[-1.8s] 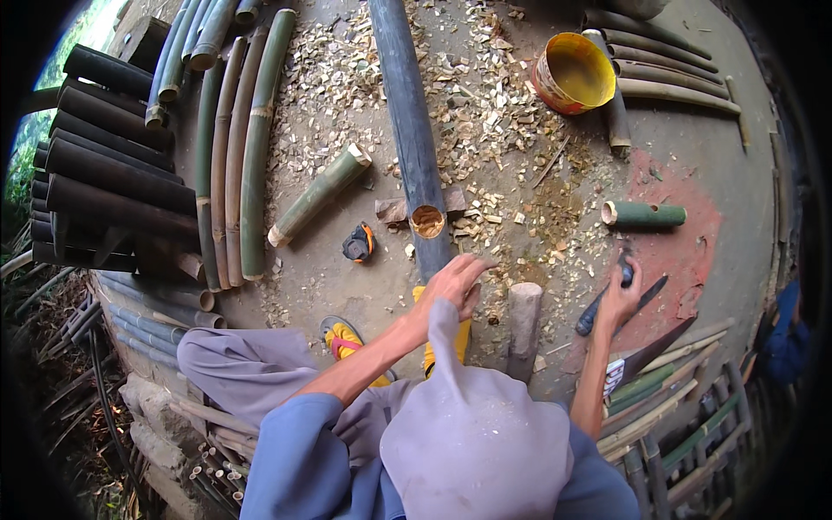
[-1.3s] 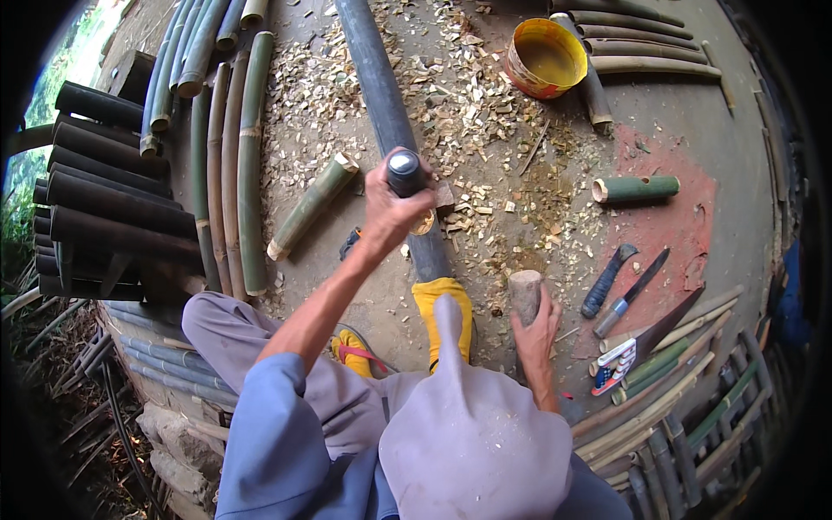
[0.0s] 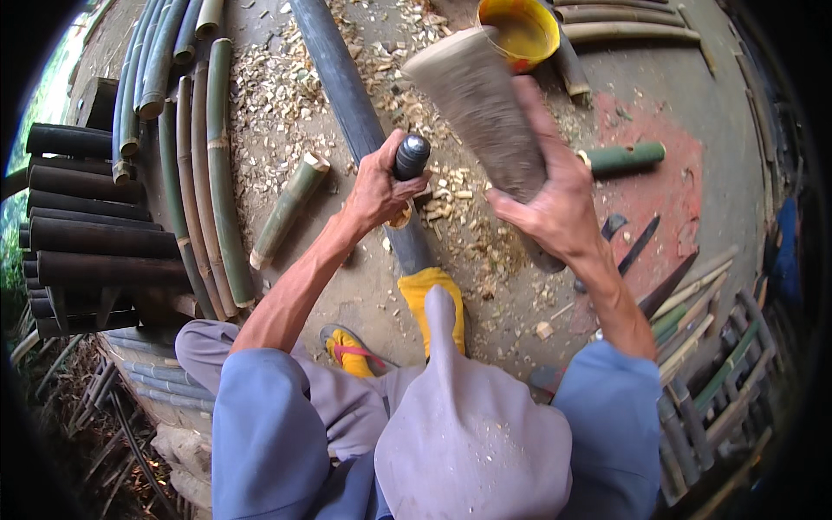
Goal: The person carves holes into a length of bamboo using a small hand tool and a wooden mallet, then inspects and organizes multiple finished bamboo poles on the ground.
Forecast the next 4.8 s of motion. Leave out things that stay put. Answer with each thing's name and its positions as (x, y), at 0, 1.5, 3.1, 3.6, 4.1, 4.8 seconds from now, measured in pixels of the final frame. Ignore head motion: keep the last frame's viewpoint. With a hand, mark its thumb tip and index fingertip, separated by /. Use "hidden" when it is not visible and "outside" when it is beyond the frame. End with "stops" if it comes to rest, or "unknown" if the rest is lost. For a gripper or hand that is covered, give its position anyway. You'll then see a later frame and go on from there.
black-handled chisel: (410, 164) (460, 215) hidden (402, 164) (419, 192) (340, 192)
wooden log mallet: (491, 136) (531, 194) (386, 195) (477, 175) (527, 187) (457, 183)
left hand: (428, 173)/(414, 157) (473, 228)/(480, 193) (399, 217)/(390, 191) (420, 174)/(413, 159) (434, 210)/(428, 190) (343, 177)/(344, 174)
right hand: (494, 196)/(527, 89) (515, 227)/(569, 157) (436, 234)/(385, 148) (480, 223)/(504, 128) (503, 250)/(563, 163) (473, 238)/(477, 141)

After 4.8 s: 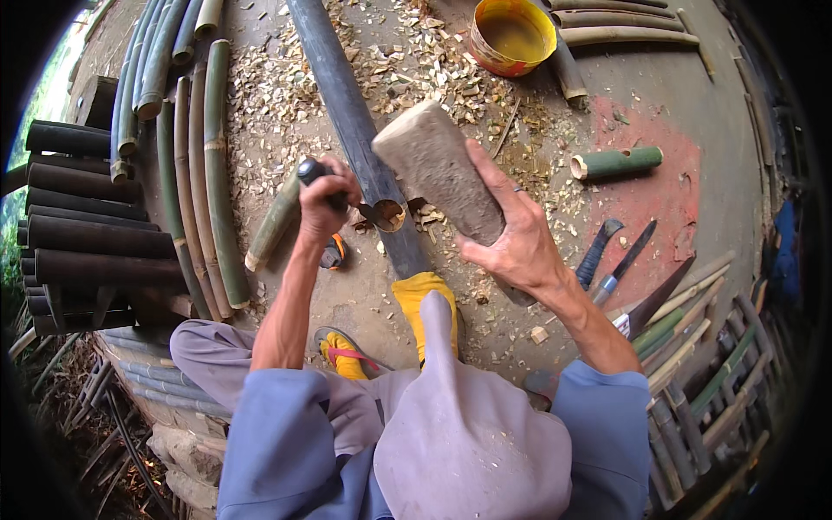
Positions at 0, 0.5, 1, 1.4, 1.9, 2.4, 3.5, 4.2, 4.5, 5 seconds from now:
black-handled chisel: (335, 192) hidden hidden hidden hidden (355, 228) (339, 232) (358, 222) (366, 217) (386, 216)
wooden log mallet: (449, 185) (379, 197) (380, 202) (429, 232) (448, 249) (512, 256) (335, 168) (244, 237) (241, 220) (340, 208)
left hand: (339, 177)/(340, 174) (381, 196)/(373, 181) (400, 201)/(379, 177) (421, 233)/(394, 205) (458, 227)/(442, 209) (377, 221)/(356, 213) (352, 215)/(340, 211) (380, 220)/(361, 193) (388, 216)/(370, 186) (391, 195)/(384, 172)
right hand: (466, 241)/(470, 143) (428, 240)/(400, 154) (430, 247)/(399, 172) (456, 281)/(452, 200) (465, 305)/(478, 226) (495, 306)/(540, 239) (395, 230)/(321, 127) (326, 249)/(208, 237) (331, 248)/(214, 235) (418, 235)/(324, 189)

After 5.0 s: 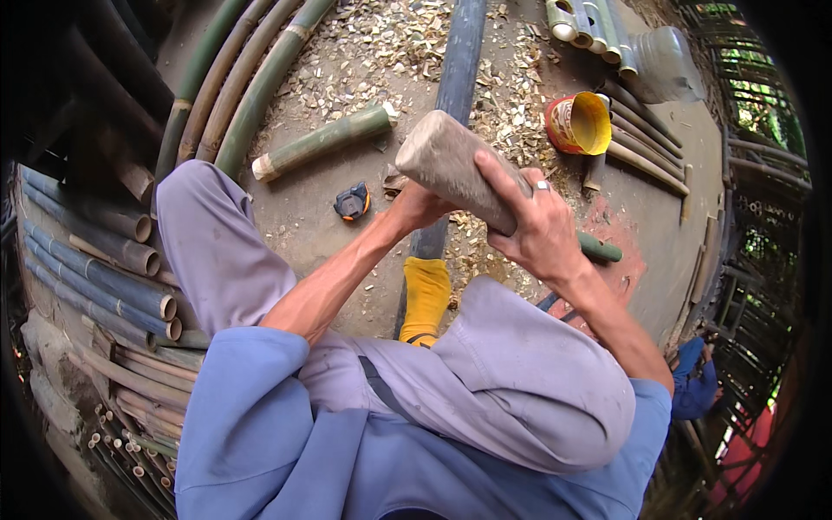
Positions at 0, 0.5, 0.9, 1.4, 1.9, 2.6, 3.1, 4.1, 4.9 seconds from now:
black-handled chisel: (450, 200) (469, 209) (486, 218) (477, 218) (393, 207) (439, 202) (467, 199) (479, 189) (498, 239)
wooden log mallet: (465, 175) (523, 192) (575, 224) (524, 222) (517, 236) (415, 191) (523, 166) (527, 214) (542, 233)
left hand: (482, 188)/(484, 167) (486, 218)/(487, 200) (503, 228)/(502, 209) (490, 228)/(492, 207) (404, 222)/(403, 199) (437, 210)/(430, 169) (476, 219)/(483, 197) (481, 210)/(493, 186) (492, 257)/(509, 246)
right hand: (504, 231)/(486, 157) (524, 248)/(557, 169) (544, 276)/(595, 224) (508, 272)/(557, 213) (499, 278)/(549, 225) (480, 243)/(427, 167) (512, 236)/(568, 148) (517, 251)/(557, 184) (525, 281)/(572, 217)

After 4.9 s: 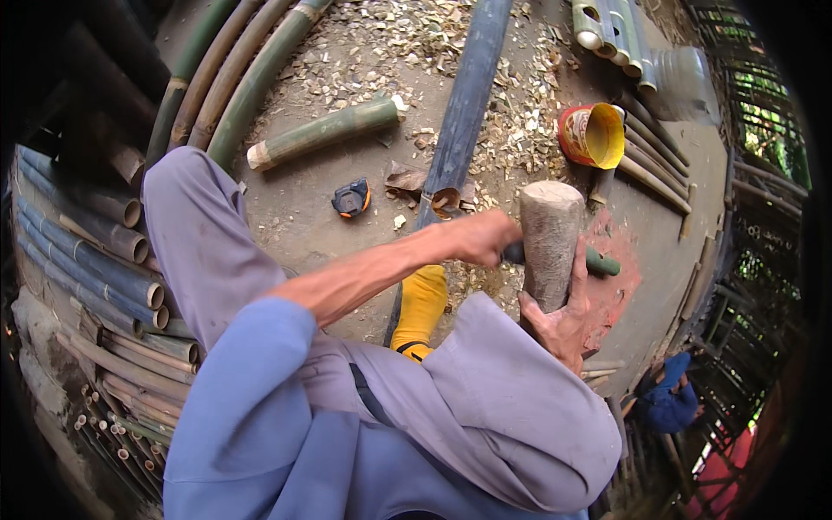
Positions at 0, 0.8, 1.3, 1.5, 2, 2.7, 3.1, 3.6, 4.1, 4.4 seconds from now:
black-handled chisel: (499, 244) (487, 242) (483, 243) (480, 247) (470, 249) (449, 249) (508, 319) (544, 294) (555, 278) (555, 278)
wooden log mallet: (550, 250) (560, 241) (555, 269) (565, 307) (502, 302) (501, 301) (469, 286) stops
short green bamboo piece with trimmed ends: (326, 133) (326, 133) (326, 133) (326, 133) (326, 133) (326, 133) (326, 133) (326, 133) (420, 164) (444, 199)
left hand: (492, 263)/(511, 253) (493, 265)/(512, 259) (486, 269)/(508, 260) (481, 274)/(503, 261) (477, 278)/(490, 262) (439, 274)/(453, 269) (477, 342)/(515, 351) (341, 145)/(341, 99) (429, 173)/(425, 151) (464, 136)/(464, 130)
right hand: (526, 295)/(581, 234) (530, 290)/(597, 231) (524, 305)/(586, 257) (510, 327)/(578, 297) (479, 324)/(537, 302) (470, 326)/(524, 305) (503, 309)/(498, 297) (549, 284)/(547, 288) (432, 265)/(448, 223) (440, 280)/(427, 240)

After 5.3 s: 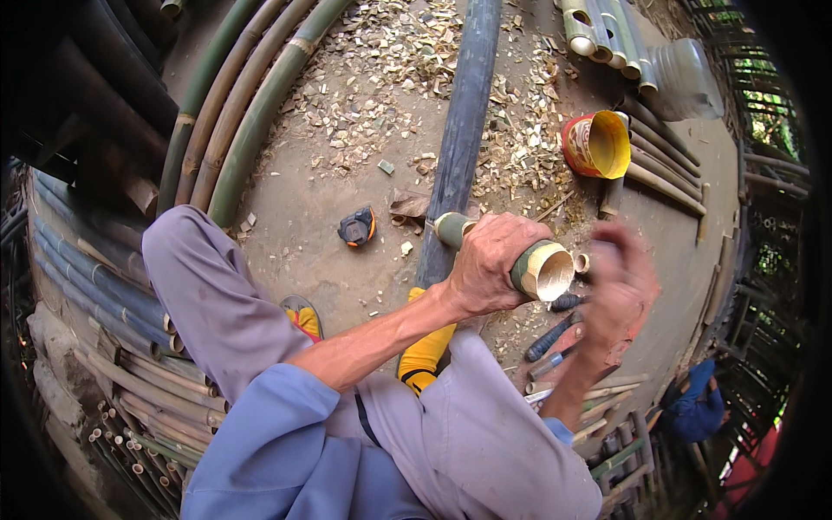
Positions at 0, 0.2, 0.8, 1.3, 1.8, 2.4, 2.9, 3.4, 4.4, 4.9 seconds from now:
short green bamboo piece with trimmed ends: (501, 251) (492, 254) (499, 244) (487, 250) (486, 255) (517, 258) (496, 264) (493, 244) (517, 253) (513, 262)
left hand: (548, 287)/(554, 250) (539, 288)/(548, 257) (550, 281)/(560, 245) (535, 300)/(549, 268) (528, 285)/(539, 247) (557, 289)/(568, 259) (534, 288)/(547, 254) (528, 289)/(549, 251) (512, 270)/(515, 231) (511, 286)/(517, 249)
right hand: (606, 269)/(621, 237) (608, 266)/(614, 207) (557, 251)/(565, 232) (545, 265)/(548, 255) (536, 235)/(530, 208) (625, 280)/(625, 252) (540, 255)/(541, 241) (549, 235)/(552, 223) (565, 234)/(527, 228) (555, 271)/(523, 264)

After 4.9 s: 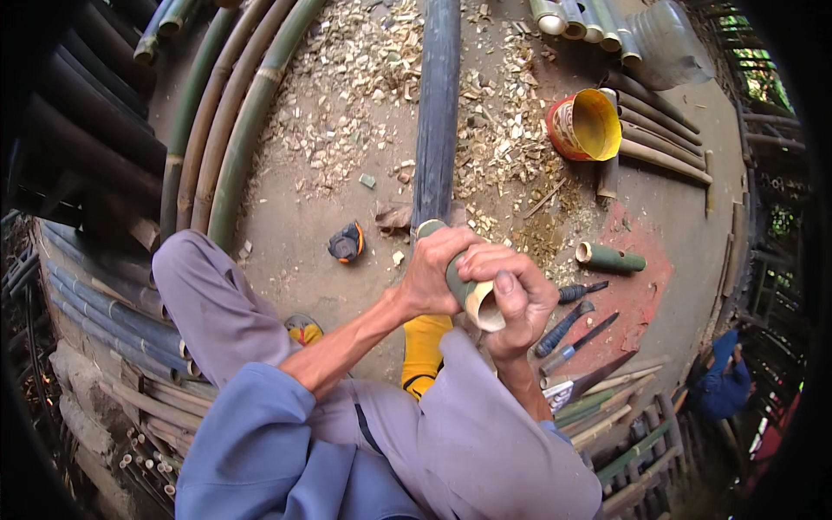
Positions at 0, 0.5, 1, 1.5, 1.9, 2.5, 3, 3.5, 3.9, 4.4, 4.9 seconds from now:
black-handled chisel: (580, 291) (580, 291) (580, 291) (580, 291) (585, 289) (516, 266) (488, 222) (497, 234) (488, 230) (465, 236) (451, 240)
wooden log mallet: (471, 326) (471, 326) (471, 326) (471, 326) (471, 326) (471, 326) (461, 341) (524, 334) (593, 266) (518, 236) (508, 244)
short green bamboo piece with trimmed ends: (462, 273) (567, 255) (565, 251) (575, 245) stops
left hand: (487, 289)/(488, 251) (582, 302)/(567, 253) (417, 301)/(417, 283) (417, 306)/(420, 291) (429, 306)/(433, 292) (513, 286)/(527, 254) (490, 241)/(493, 215) (496, 251)/(497, 228) (481, 248)/(492, 225) (469, 252)/(471, 235) (463, 263)/(468, 247)
right hand: (509, 275)/(479, 271) (564, 314)/(610, 263) (545, 283)/(568, 279) (557, 304)/(573, 299) (559, 284)/(574, 279) (509, 349)/(535, 323) (446, 363)/(489, 335) (501, 358)/(547, 328) (546, 314)/(620, 264) (499, 306)/(570, 238) (494, 316)/(560, 244)

